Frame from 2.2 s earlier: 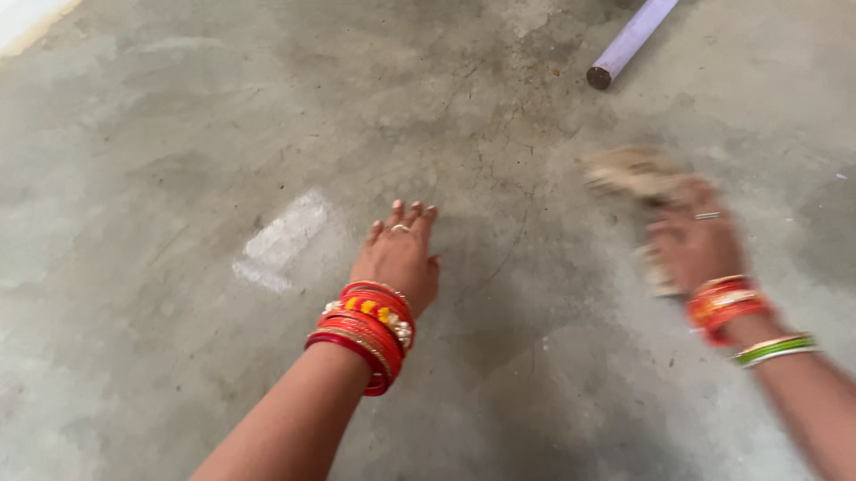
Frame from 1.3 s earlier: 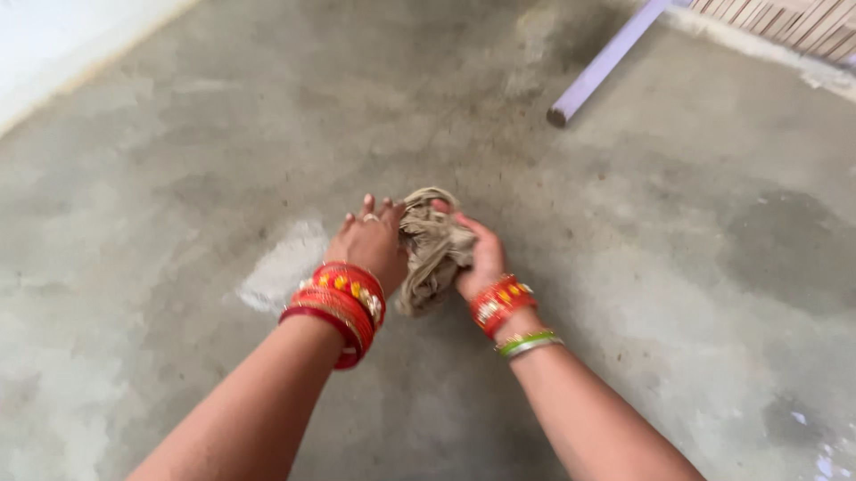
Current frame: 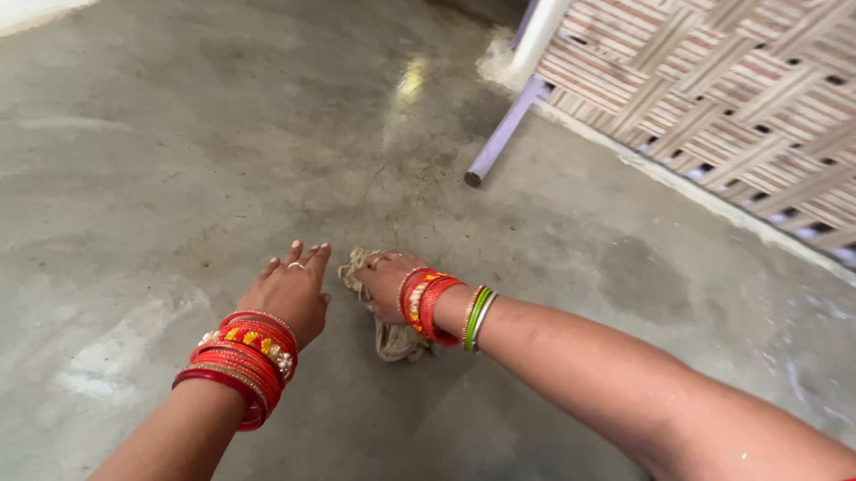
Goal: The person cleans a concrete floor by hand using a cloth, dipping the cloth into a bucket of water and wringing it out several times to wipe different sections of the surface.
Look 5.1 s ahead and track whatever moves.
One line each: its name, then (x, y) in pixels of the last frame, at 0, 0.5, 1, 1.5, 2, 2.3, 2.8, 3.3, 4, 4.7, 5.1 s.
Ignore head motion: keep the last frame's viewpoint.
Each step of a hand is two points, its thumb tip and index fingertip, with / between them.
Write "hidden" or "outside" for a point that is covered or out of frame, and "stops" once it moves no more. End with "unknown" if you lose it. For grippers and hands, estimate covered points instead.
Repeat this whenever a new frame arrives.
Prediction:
beige cleaning cloth: (388, 310) (421, 283) (480, 218) (647, 222) (503, 182) (566, 182) (716, 231) (539, 119) (510, 176) (738, 273) (672, 209)
left hand: (322, 299)/(322, 247) (403, 263)/(388, 223) (484, 229)/(468, 195) (510, 227)/(500, 195) (491, 207)/(486, 179) (525, 211)/(521, 178) (534, 196)/(531, 155) (538, 193)/(533, 153) (497, 172)/(504, 156) (622, 215)/(618, 187) (611, 232)/(608, 174)
right hand: (373, 311)/(360, 274) (389, 342)/(384, 277) (499, 235)/(483, 208) (642, 215)/(666, 196) (493, 206)/(495, 173) (568, 195)/(565, 176) (703, 225)/(721, 224) (533, 135)/(542, 115) (513, 209)/(507, 175) (739, 276)/(746, 265) (659, 216)/(668, 196)

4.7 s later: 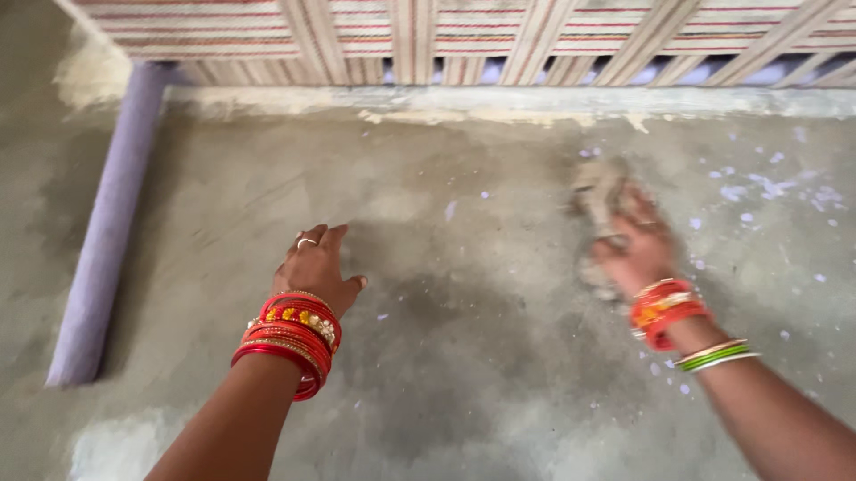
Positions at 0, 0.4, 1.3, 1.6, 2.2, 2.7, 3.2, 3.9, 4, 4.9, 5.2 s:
beige cleaning cloth: (601, 220) (475, 164) (699, 223) (614, 261) outside (466, 274) outside outside outside outside outside
left hand: (359, 281)/(340, 225) (372, 296)/(328, 194) (365, 299)/(341, 209) (292, 307)/(292, 261) outside outside outside outside outside outside outside
right hand: (594, 242)/(602, 213) (454, 196)/(454, 155) (688, 221)/(706, 199) (583, 270)/(613, 243) outside (460, 314)/(448, 276) outside outside outside outside outside

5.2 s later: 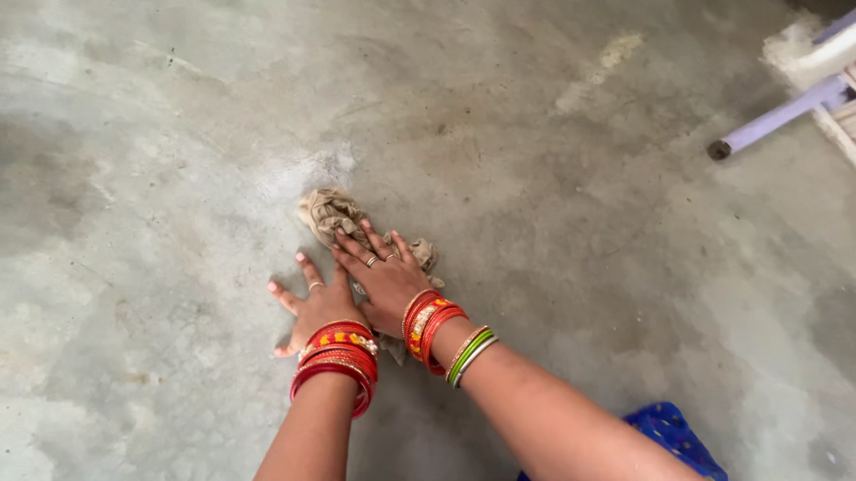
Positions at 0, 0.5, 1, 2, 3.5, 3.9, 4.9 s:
beige cleaning cloth: (358, 247) (497, 271) outside (673, 368) (410, 397) (118, 359) outside
left hand: (382, 326)/(340, 251) (432, 356)/(431, 283) (524, 357)/(517, 301) (490, 415)/(483, 363) outside/(328, 423) outside outside
right hand: (360, 306)/(340, 237) (525, 303)/(510, 257) (834, 411)/outside (714, 408)/(704, 371) (451, 440)/(414, 372) outside outside

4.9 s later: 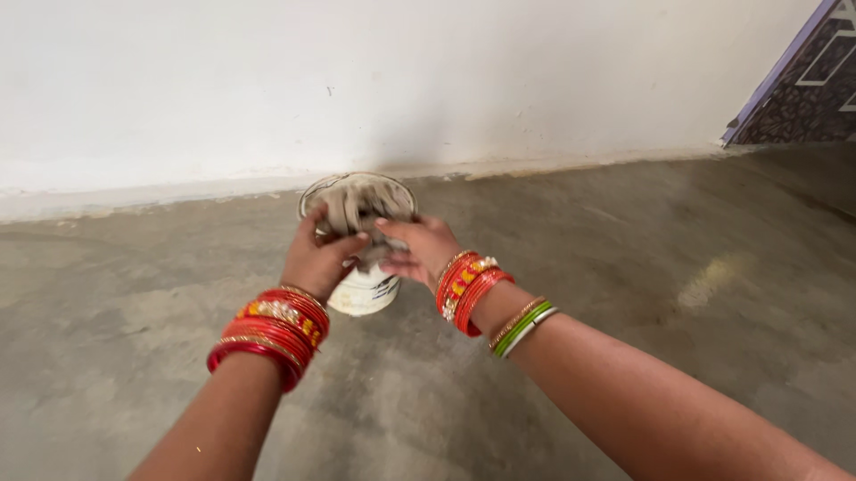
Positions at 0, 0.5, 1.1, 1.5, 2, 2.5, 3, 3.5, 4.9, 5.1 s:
beige cleaning cloth: (361, 220) (378, 221) (378, 221) (360, 427) (349, 458) (358, 428) (355, 432) (368, 392) outside (342, 450)
white plastic bucket: (358, 246) (364, 236) (361, 318) outside outside stops
left hand: (362, 238)/(330, 219) (378, 252)/(357, 236) (389, 330)/(366, 325) outside outside/(335, 476) outside/(339, 433) outside/(361, 443) outside/(353, 422) outside outside/(386, 456)
right hand: (382, 223)/(385, 225) (422, 305)/(414, 279) (425, 349)/(409, 337) (362, 437)/(347, 412) outside/(357, 473) (362, 453)/(375, 416) (392, 477)/(369, 450) (440, 401)/(442, 380) (391, 480)/outside (384, 452)/(346, 436)

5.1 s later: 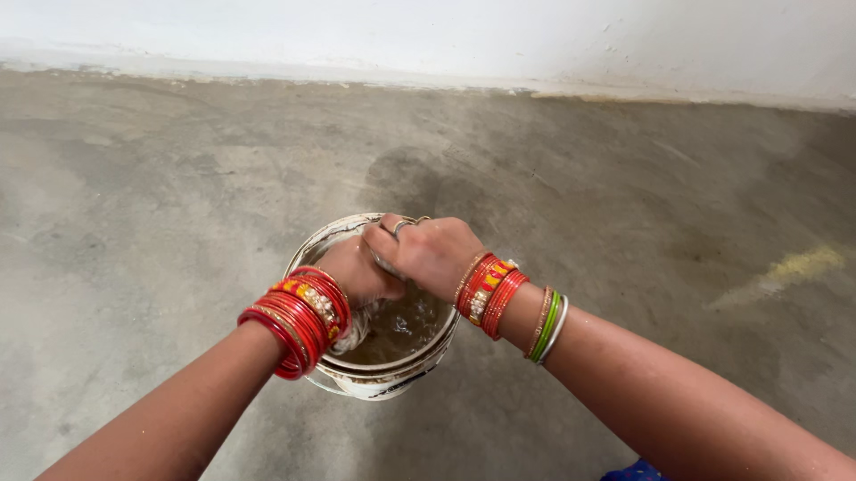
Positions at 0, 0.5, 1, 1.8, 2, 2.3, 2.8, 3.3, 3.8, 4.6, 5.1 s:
beige cleaning cloth: (368, 287) (391, 266) (376, 265) (384, 236) (389, 247) (349, 159) (338, 200) (338, 184) (325, 159) (371, 181) (554, 205)
left hand: (396, 295)/(398, 271) (367, 265)/(368, 249) (409, 268)/(419, 240) (381, 255)/(373, 234) (381, 253)/(375, 229) (365, 189)/(340, 160) (347, 166)/(364, 183) (330, 139)/(359, 154) (359, 158)/(364, 150) (393, 177)/(399, 173) (586, 180)/(553, 159)
right hand: (394, 250)/(365, 224) (403, 291)/(409, 279) (403, 245)/(366, 231) (411, 245)/(409, 233) (406, 281)/(418, 263) (373, 245)/(383, 237) (380, 178)/(373, 190) (351, 220)/(381, 169) (382, 167)/(367, 171) (414, 190)/(383, 201) (587, 217)/(584, 219)

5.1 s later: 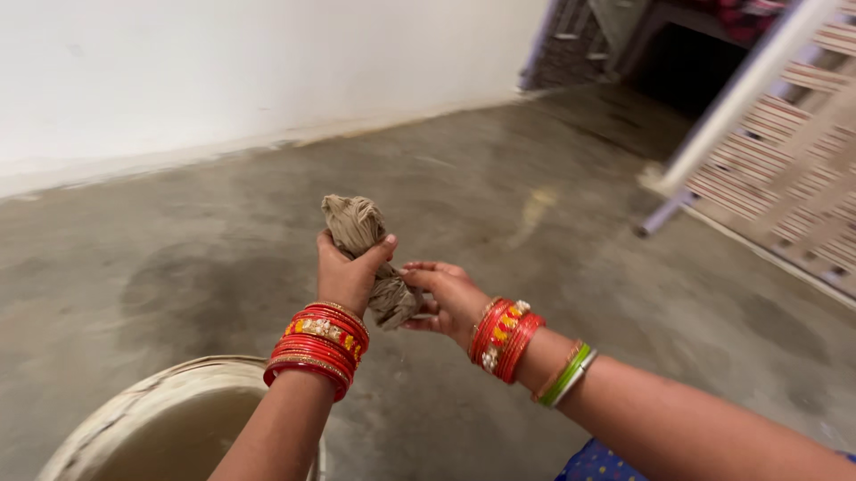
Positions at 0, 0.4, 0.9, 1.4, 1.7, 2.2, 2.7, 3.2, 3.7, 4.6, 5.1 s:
beige cleaning cloth: (370, 261) (451, 266) (678, 290) outside outside outside outside outside outside outside outside
left hand: (389, 236)/(351, 222) (474, 229)/(437, 225) (711, 267)/(674, 252) outside outside outside outside outside outside outside outside
right hand: (405, 268)/(402, 267) (473, 272)/(476, 262) (693, 313)/(683, 291) outside outside outside outside outside outside outside outside

